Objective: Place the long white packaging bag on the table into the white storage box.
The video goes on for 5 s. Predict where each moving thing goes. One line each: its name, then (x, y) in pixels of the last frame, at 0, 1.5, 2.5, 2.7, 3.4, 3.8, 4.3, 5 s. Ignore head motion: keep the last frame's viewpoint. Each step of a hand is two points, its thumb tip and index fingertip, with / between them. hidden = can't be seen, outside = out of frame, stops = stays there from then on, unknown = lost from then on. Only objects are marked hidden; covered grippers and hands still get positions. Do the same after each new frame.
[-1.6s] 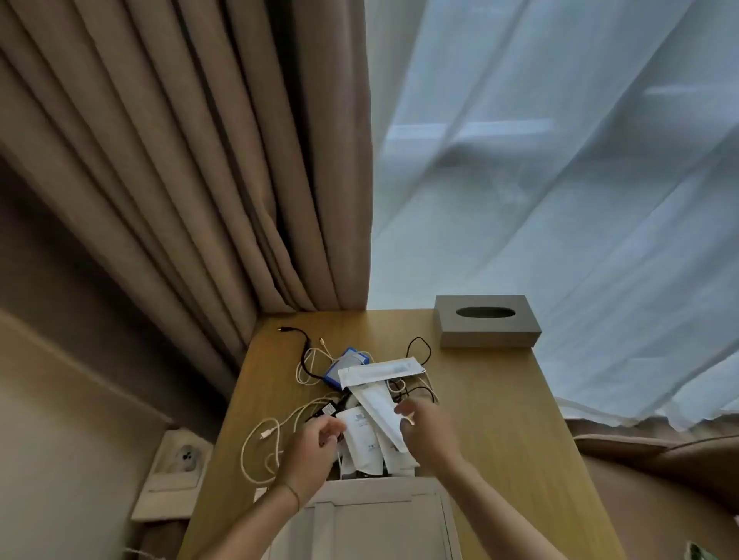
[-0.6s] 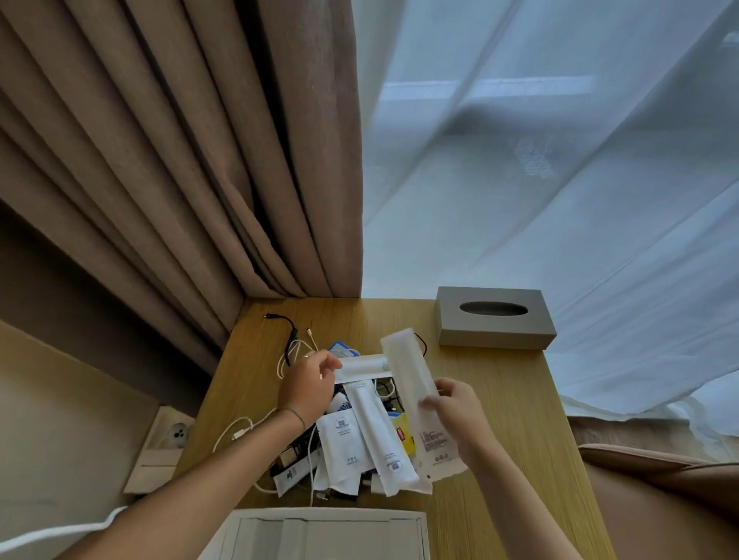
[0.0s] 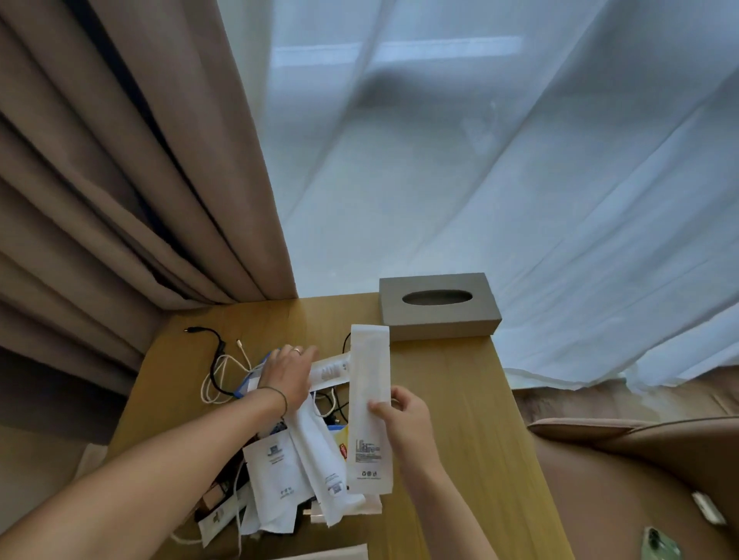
long white packet: (369, 408) outside outside outside outside stops
long white packet: (323, 373) outside outside outside outside outside stops
long white packet: (320, 456) (320, 456) (320, 456) (320, 456) (320, 456) (320, 456) (305, 425) (327, 454)
left hand: (306, 378)/(316, 353) outside outside outside outside outside outside (271, 475)/(266, 437)
right hand: (369, 401)/(369, 395) outside outside outside outside (313, 502)/(301, 511) (321, 468)/(327, 435) (318, 453)/(314, 448)

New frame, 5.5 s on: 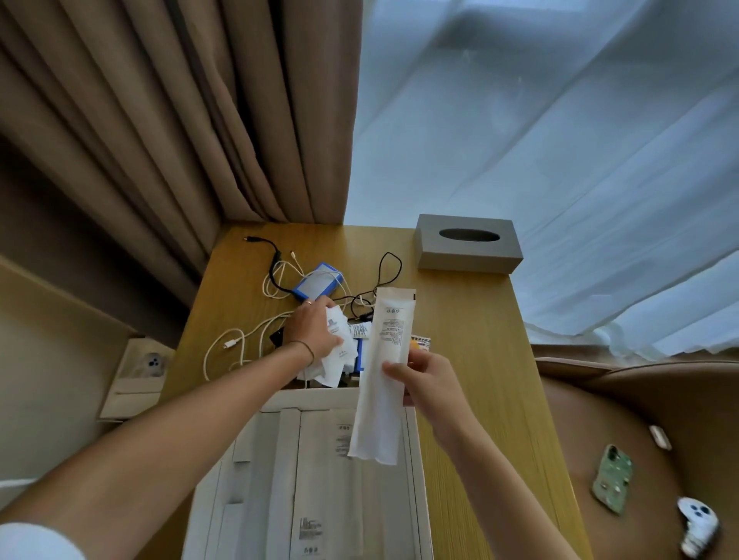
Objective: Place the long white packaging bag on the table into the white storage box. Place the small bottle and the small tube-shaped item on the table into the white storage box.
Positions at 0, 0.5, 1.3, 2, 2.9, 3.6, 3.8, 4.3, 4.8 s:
long white packet: (382, 375) (363, 431) (375, 493) (364, 501) (364, 486) stops
small white sachet: (337, 337) (299, 329) (238, 419) (301, 464) (323, 513) stops
small white sachet: hidden (322, 366) (322, 366) (322, 366) (322, 366) (319, 371) (317, 360) (377, 306) (394, 336)
left hand: (342, 340)/(331, 308) (296, 326)/(291, 315) (232, 411)/(227, 400) (298, 459)/(304, 440) (326, 498)/(335, 459) (297, 435)/(309, 430) (271, 403)/(285, 400) (310, 336)/(324, 337) (352, 335)/(349, 320)
right hand: (386, 365)/(381, 354) (360, 437)/(365, 456) (368, 464)/(368, 461) (349, 444)/(363, 471) (367, 381)/(362, 389) (338, 367)/(306, 353) (326, 359)/(310, 352) (375, 304)/(373, 301) (391, 322)/(387, 329)

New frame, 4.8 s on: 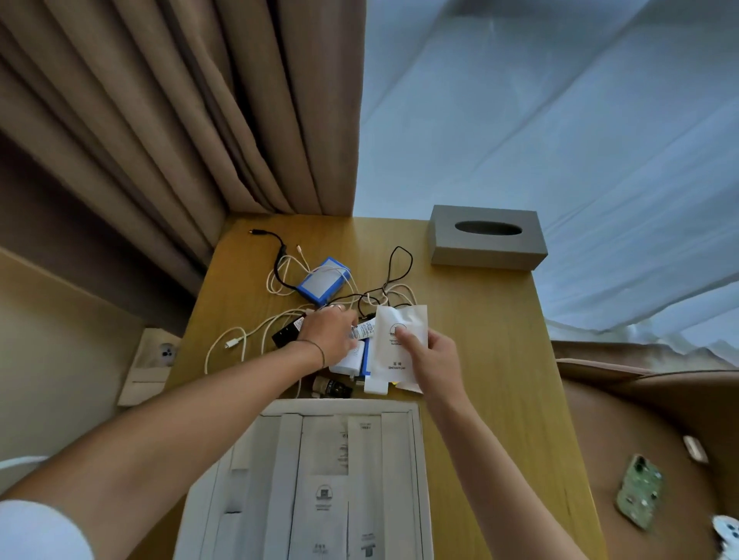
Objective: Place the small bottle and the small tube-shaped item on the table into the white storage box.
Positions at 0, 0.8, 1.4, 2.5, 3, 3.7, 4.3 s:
small white sachet: (400, 344) (328, 436) (323, 454) stops
white tube with black cap: (361, 330) (284, 316) (219, 400) (205, 453) (196, 479) (247, 488) (252, 538)
white tube with black cap: (290, 378) (290, 378) (290, 378) (290, 378) (285, 378) (275, 397) (297, 506)
left hand: (358, 337)/(355, 321) (279, 329)/(285, 319) (221, 402)/(221, 387) (211, 453)/(209, 436) (199, 475)/(202, 456) (254, 476)/(257, 446) (250, 497)/(262, 490)
right hand: (397, 329)/(393, 336) (333, 443)/(333, 434) (334, 456)/(331, 465) (298, 362)/(294, 360) (292, 372)/(293, 361) (260, 413)/(268, 380) (299, 485)/(298, 492)

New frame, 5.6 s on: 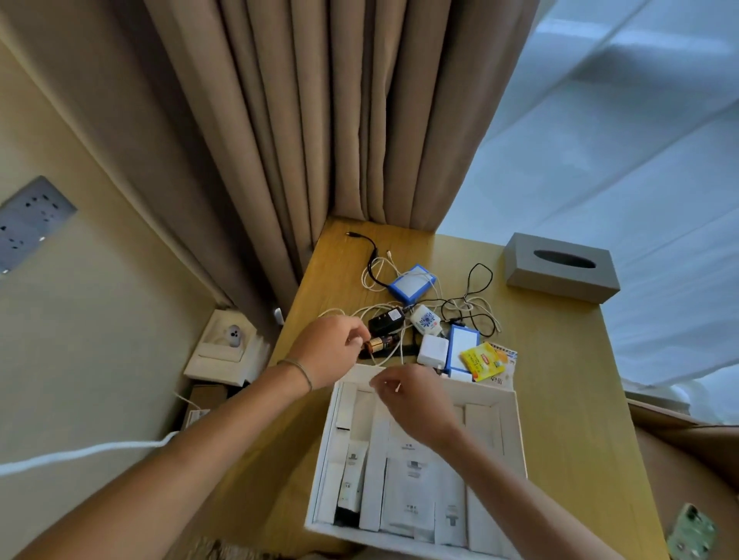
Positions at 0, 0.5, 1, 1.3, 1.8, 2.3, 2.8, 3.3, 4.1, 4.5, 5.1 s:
small brown bottle: (379, 344) (379, 334) (379, 323) (379, 317) (355, 333) (352, 363) (336, 381) (314, 398) (365, 425) (363, 428) (362, 433)
small brown bottle: hidden (418, 371) (418, 371) (417, 371) (424, 352) (434, 327) (396, 400) (360, 413) hidden hidden hidden
left hand: (358, 333)/(369, 337) (376, 336)/(383, 336) (382, 336)/(389, 329) (384, 329)/(389, 306) (365, 319)/(363, 314) (361, 348)/(359, 341) (342, 367)/(342, 358) (321, 384)/(319, 374) (379, 405)/(379, 389) (380, 412)/(375, 398) (453, 369)/(460, 367)
right hand: (380, 383)/(368, 385) (442, 340)/(428, 342) (423, 356)/(419, 351) (414, 366)/(413, 351) (402, 368)/(412, 359) (450, 313)/(449, 334) (390, 414)/(380, 408) (350, 414)/(365, 419) (407, 423)/(401, 431) (420, 436)/(411, 442) (503, 342)/(495, 346)

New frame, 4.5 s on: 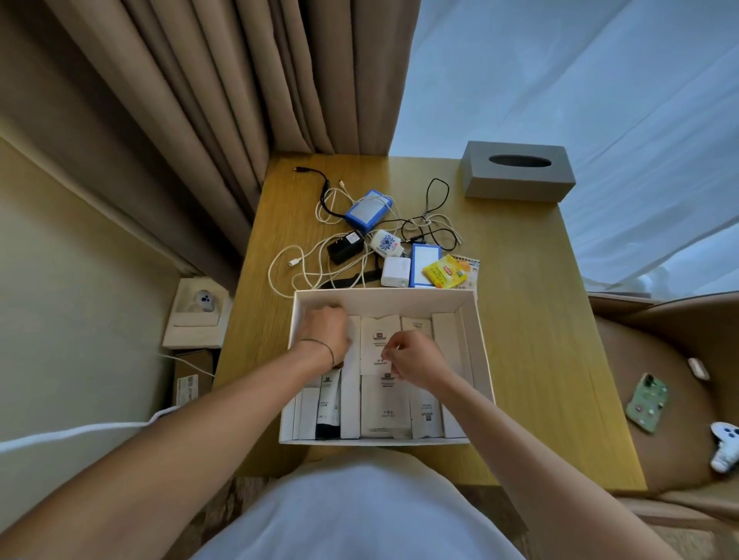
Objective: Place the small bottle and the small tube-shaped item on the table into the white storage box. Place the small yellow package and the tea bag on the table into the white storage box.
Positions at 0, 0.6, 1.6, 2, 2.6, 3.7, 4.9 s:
yellow Lipton tea packet: (446, 272) (446, 272) (497, 264) (510, 286) (503, 295) (380, 412) (379, 422)
pale tea packet with teacup picture: (468, 275) (468, 275) (468, 275) (464, 285) (475, 245) (334, 318) (420, 407)
left hand: (348, 335)/(341, 323) (406, 275)/(413, 273) (452, 261)/(457, 261) (468, 283)/(483, 255) (472, 251)/(474, 229) (339, 308)/(335, 293) (423, 384)/(416, 370)
right hand: (388, 349)/(381, 356) (458, 245)/(450, 250) (500, 258)/(494, 261) (519, 281)/(517, 279) (513, 287)/(512, 282) (392, 393)/(381, 390) (451, 327)/(437, 325)

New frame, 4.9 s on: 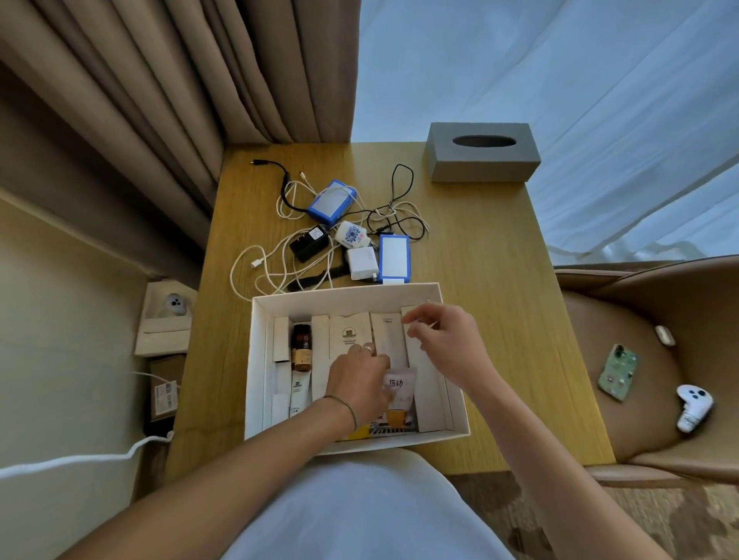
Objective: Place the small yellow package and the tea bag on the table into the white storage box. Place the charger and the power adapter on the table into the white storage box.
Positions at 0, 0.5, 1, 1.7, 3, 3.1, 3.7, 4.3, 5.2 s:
large white charger: (363, 263) (363, 263) (349, 256) (381, 236) (379, 325) (378, 327) (382, 336) (390, 349) (390, 349)
white adapter with blue pattern: (352, 236) (352, 236) (352, 236) (357, 239) (322, 219) (320, 237) (356, 337) (365, 324) (355, 331)
left hand: (394, 381)/(387, 367) (357, 286)/(364, 284) (299, 249)/(308, 247) (339, 236)/(354, 219) (329, 220)/(317, 200) (325, 240)/(315, 216) (356, 339)/(351, 315) (356, 326)/(364, 305) (312, 246)/(323, 244)
right hand: (416, 324)/(402, 323) (384, 248)/(371, 253) (350, 256)/(361, 250) (376, 223)/(377, 234) (372, 334)/(385, 335) (369, 338)/(386, 330) (385, 316)/(391, 337) (398, 268)/(401, 284) (375, 273)/(390, 275)

